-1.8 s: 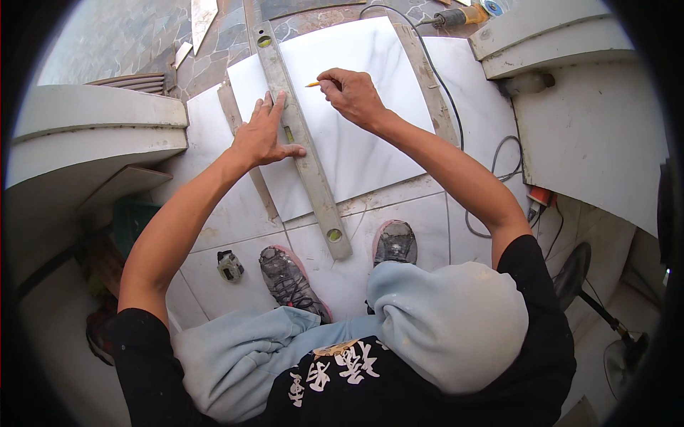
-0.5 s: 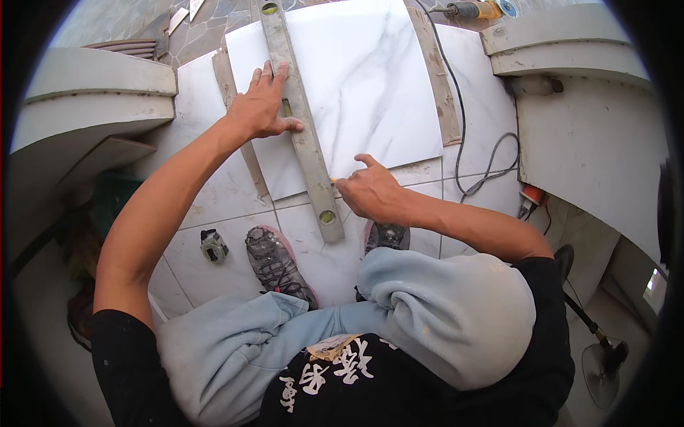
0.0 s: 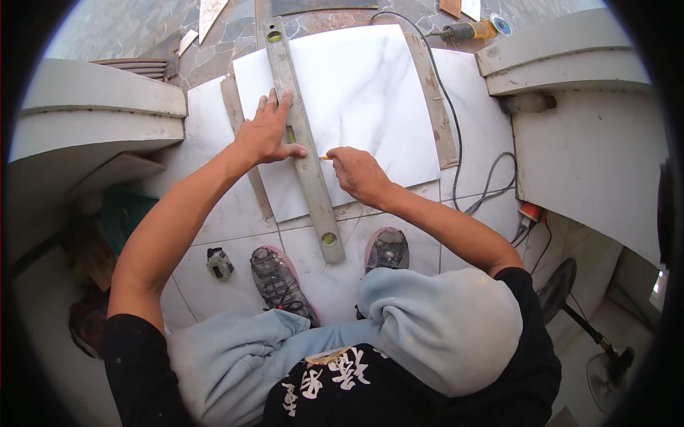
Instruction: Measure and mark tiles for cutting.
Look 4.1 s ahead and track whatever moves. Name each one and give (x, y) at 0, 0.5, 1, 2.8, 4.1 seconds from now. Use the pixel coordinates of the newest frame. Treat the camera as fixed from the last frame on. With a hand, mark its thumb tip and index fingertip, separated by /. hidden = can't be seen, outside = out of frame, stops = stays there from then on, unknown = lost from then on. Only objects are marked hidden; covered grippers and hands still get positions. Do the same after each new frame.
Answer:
gray metal spirit level: (302, 137) (302, 138) (300, 137) (186, 195) (187, 197)
yellow pencil: (328, 158) (296, 45) (328, 176) hidden (586, 284)
left hand: (304, 156)/(287, 90) (303, 157)/(288, 91) (303, 154)/(288, 90) (188, 210)/(177, 186) (198, 194)/(195, 176)
right hand: (336, 159)/(332, 152) (297, 49)/(296, 47) (341, 189)/(344, 187) unknown

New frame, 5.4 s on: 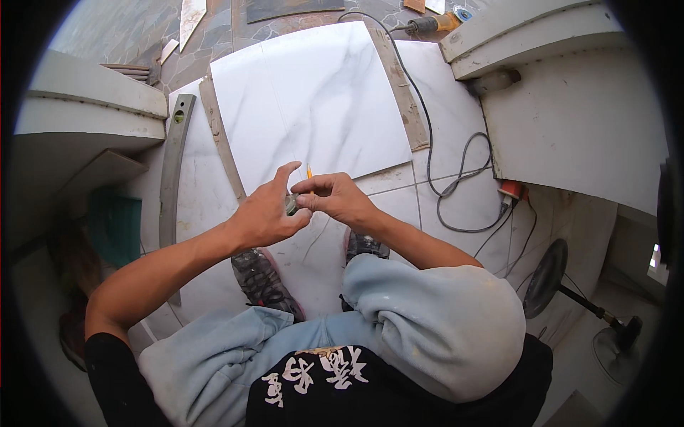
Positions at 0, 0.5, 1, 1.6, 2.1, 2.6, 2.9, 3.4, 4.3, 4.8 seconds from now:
yellow pencil: (310, 175) (420, 141) (425, 142) (426, 140) (426, 140) (425, 142) (415, 150) (398, 165) (379, 174) (377, 175)
tape measure with green blade: (290, 204) (215, 205) (228, 206) (231, 204) (232, 205) (230, 204) (231, 203) (223, 205) stops
left hand: (307, 213)/(293, 163) (231, 207)/(224, 214) (239, 205)/(233, 211) (242, 206)/(234, 209) stops
right hand: (299, 200)/(294, 193) (406, 151)/(405, 147) (408, 147)/(411, 143) (410, 148)/(412, 145) (411, 147)/(412, 146) (409, 149)/(410, 147) (411, 145)/(412, 142) (402, 162)/(397, 167) (375, 176)/(376, 172) (372, 177)/(372, 172)

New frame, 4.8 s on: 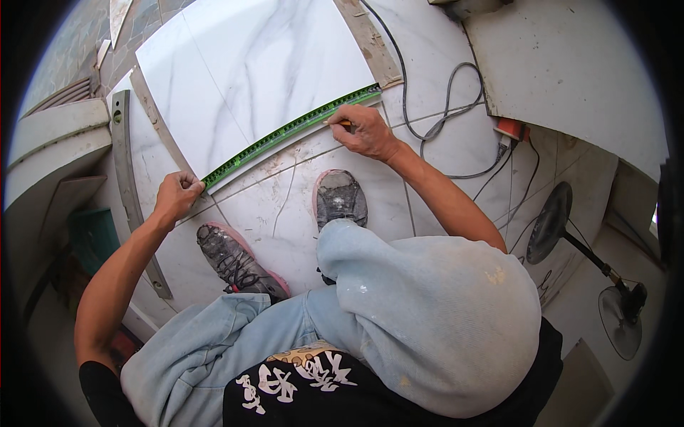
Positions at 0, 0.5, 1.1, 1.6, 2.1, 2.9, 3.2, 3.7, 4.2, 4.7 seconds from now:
yellow pencil: (341, 124) (340, 125) (339, 125) (340, 125) (348, 125) outside hidden hidden hidden hidden
tape measure with green blade: (190, 187) (190, 187) (191, 186) (190, 185) (191, 185) (123, 68) (126, 67) (128, 60) stops
left hand: (200, 185)/(198, 191) (200, 185)/(197, 190) (201, 185)/(197, 191) (201, 185)/(197, 191) (202, 185)/(197, 191) (133, 62)/(130, 67) (134, 60)/(130, 65) (138, 55)/(133, 61) stops
right hand: (334, 127)/(334, 122) (333, 128)/(332, 122) (334, 129)/(334, 124) (335, 129)/(335, 125) (340, 129)/(338, 127) outside outside outside stops

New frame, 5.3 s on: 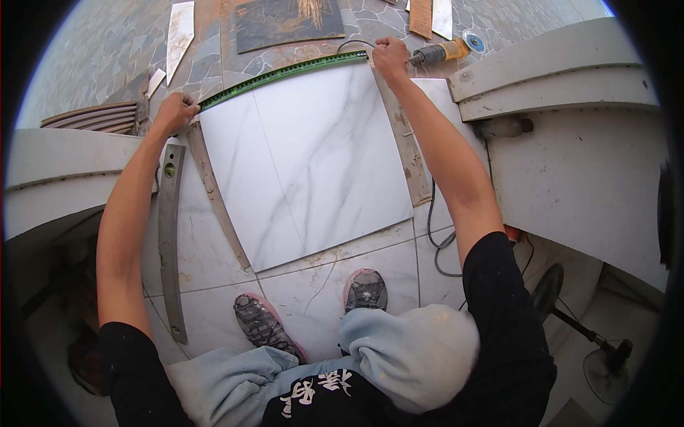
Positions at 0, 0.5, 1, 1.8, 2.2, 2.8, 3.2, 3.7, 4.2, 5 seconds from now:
yellow pencil: (370, 58) (333, 66) (328, 67) (328, 67) (328, 65) (329, 66) (328, 67) (328, 66) (326, 67) (344, 70)
right hand: (372, 45)/(372, 44) (327, 67)/(326, 65) (326, 67)/(325, 66) (326, 67)/(324, 65) (326, 67)/(324, 66) (327, 67)/(326, 66) (327, 67)/(325, 66) (327, 67)/(324, 66) (326, 67)/(324, 66) (348, 74)/(341, 71)

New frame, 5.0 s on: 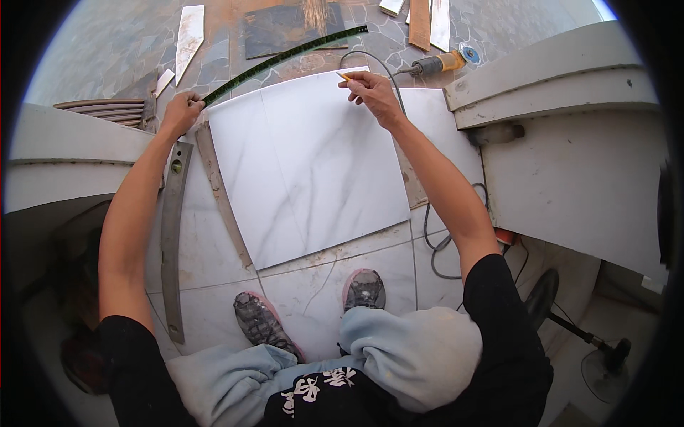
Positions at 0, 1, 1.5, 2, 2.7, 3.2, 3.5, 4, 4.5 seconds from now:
gray metal spirit level: (170, 239) (170, 239) (171, 238) (231, 167) (322, 157) stops
yellow pencil: (347, 79) (331, 76) (342, 63) (406, 190) (368, 240) stops
tape measure with green blade: (193, 106) (197, 280) stops
left hand: (202, 104)/(199, 105) (195, 269)/(194, 265) (177, 255)/(160, 235) (242, 143)/(222, 134) (331, 124)/(305, 126) (332, 126)/(297, 121) stops
right hand: (351, 83)/(344, 80) (340, 91)/(330, 79) (343, 78)/(338, 70) (391, 190)/(393, 198) (355, 248)/(359, 235) stops

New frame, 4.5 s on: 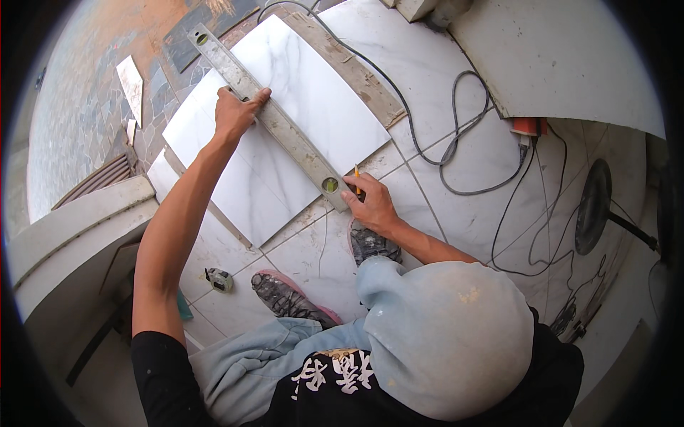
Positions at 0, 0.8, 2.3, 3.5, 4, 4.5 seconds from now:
gray metal spirit level: (271, 116) (270, 116) (274, 115) (196, 291) (200, 307) (186, 299)
left hand: (270, 88)/(235, 95) (270, 90)/(235, 97) (265, 92)/(238, 94) (214, 304)/(190, 293) (225, 309)/(202, 299) (222, 281)/(208, 269)
right hand: (345, 193)/(347, 179) (354, 189)/(353, 176) (358, 175)/(354, 176) unknown

